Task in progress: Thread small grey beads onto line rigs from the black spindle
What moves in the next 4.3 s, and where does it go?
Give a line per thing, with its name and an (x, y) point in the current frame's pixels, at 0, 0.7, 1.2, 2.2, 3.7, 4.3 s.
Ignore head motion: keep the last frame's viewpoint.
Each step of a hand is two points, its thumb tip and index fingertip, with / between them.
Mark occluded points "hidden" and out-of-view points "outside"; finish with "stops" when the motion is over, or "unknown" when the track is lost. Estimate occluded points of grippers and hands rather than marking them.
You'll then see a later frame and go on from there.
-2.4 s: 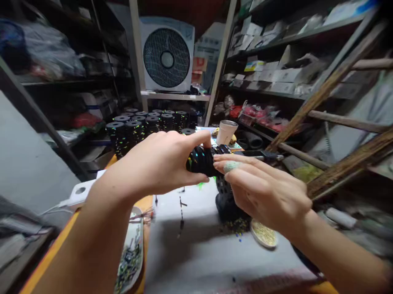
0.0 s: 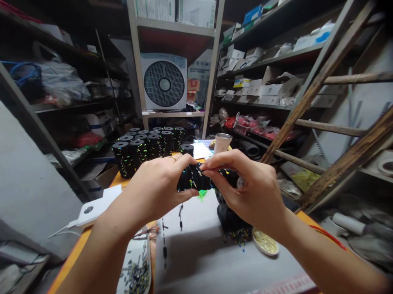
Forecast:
black spindle of line rig spools: (198, 178) (194, 178) (191, 179) (192, 177) (188, 177) (185, 176)
right hand: (211, 170)/(209, 171) (212, 176)/(208, 180) (212, 184)/(199, 191) (228, 238)/(226, 243) (201, 174)/(206, 175) (206, 180)/(197, 188)

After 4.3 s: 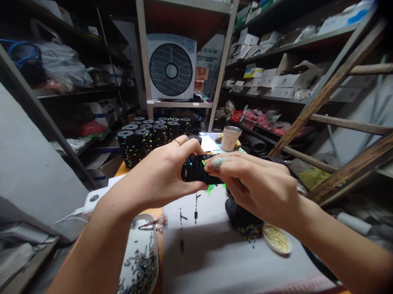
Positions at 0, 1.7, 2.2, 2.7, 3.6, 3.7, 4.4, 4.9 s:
black spindle of line rig spools: (199, 168) (201, 171) (196, 172) (191, 173) (187, 172) stops
left hand: (203, 183)/(204, 163) (184, 187)/(186, 158) unknown
right hand: (224, 173)/(214, 182) (249, 239)/(244, 244) (249, 236)/(247, 242) (197, 160)/(191, 166) (197, 168)/(190, 178) (198, 170)/(190, 179) stops

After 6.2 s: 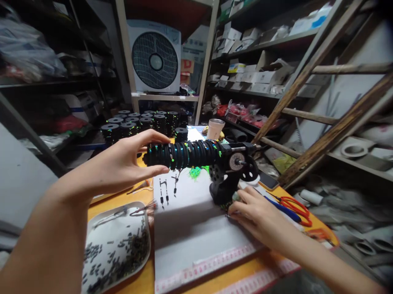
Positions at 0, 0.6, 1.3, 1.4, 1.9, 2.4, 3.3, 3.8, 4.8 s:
black spindle of line rig spools: (184, 155) (185, 155) (168, 155) (168, 156) (164, 158) (161, 160) (179, 154) (178, 155) (169, 155)
left hand: (169, 168)/(172, 145) (159, 172)/(158, 146) (157, 174)/(158, 148) (157, 175)/(157, 149) (157, 174)/(158, 147) (156, 173)/(155, 151) (158, 161)/(154, 148) (153, 135)/(158, 152) (161, 141)/(169, 143)
right hand: (232, 206)/(230, 212) (228, 207)/(224, 213) (156, 138)/(155, 144) (155, 138)/(153, 145) (161, 142)/(156, 144) (166, 146)/(148, 154) (203, 167)/(188, 149) (203, 154)/(196, 135) (173, 161)/(165, 167)

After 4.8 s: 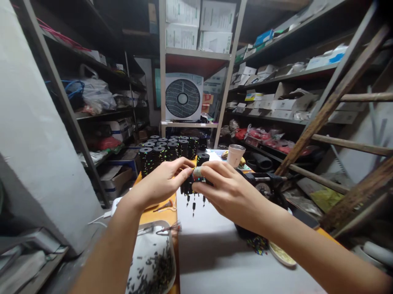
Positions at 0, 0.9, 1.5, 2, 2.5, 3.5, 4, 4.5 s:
left hand: (195, 169)/(199, 170) (194, 168)/(198, 171) (194, 166)/(197, 171) (193, 168)/(197, 172) (193, 166)/(196, 169) (189, 199)/(196, 179) (190, 194)/(197, 178) (189, 192)/(198, 180)
right hand: (204, 186)/(197, 191) (213, 198)/(207, 198) (194, 184)/(193, 185) (200, 180)/(198, 184) (206, 184)/(200, 182) (227, 176)/(218, 168) stops

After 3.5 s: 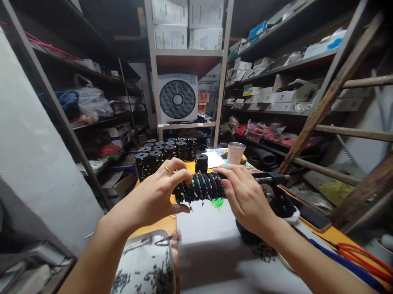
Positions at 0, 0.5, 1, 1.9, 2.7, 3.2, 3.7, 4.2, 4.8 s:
black spindle of line rig spools: (203, 186) (202, 186) (202, 186) (211, 187) (212, 186) (213, 186) (212, 186) (212, 186) (207, 188)
left hand: (184, 208)/(190, 187) (186, 203)/(191, 186) (184, 200)/(192, 188) (198, 203)/(208, 178) (198, 203)/(206, 178) (198, 203)/(204, 177) (198, 202)/(206, 177) (198, 204)/(206, 176) (200, 205)/(208, 177)
right hand: (224, 181)/(214, 172) (224, 181)/(214, 172) (223, 179)/(213, 173) (246, 215)/(241, 218) (260, 256)/(254, 261) (261, 275)/(254, 274) (260, 270)/(253, 275) (247, 242)/(245, 248) (217, 178)/(213, 180)

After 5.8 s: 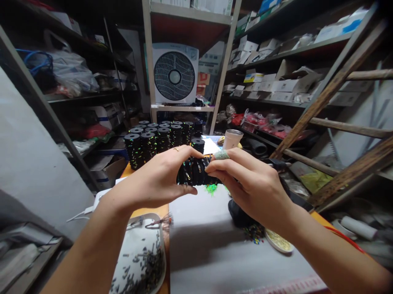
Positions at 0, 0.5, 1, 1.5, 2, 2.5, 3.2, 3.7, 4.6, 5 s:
black spindle of line rig spools: (202, 171) (201, 171) (200, 170) (212, 170) (210, 171) (202, 173) (200, 171) (199, 170) (197, 170) (206, 170)
left hand: (195, 190)/(204, 160) (196, 190)/(205, 161) (195, 190)/(203, 161) (195, 190)/(199, 155) (195, 189)/(197, 159) (196, 190)/(200, 164) (194, 189)/(196, 160) (200, 186)/(198, 162) stops
right hand: (216, 170)/(209, 175) (215, 169)/(209, 174) (217, 179)/(204, 178) (249, 229)/(246, 236) (246, 222)/(242, 229) (215, 177)/(217, 174) (214, 175)/(215, 181) (212, 168)/(214, 173) (208, 188)/(200, 193) (235, 203)/(211, 193)

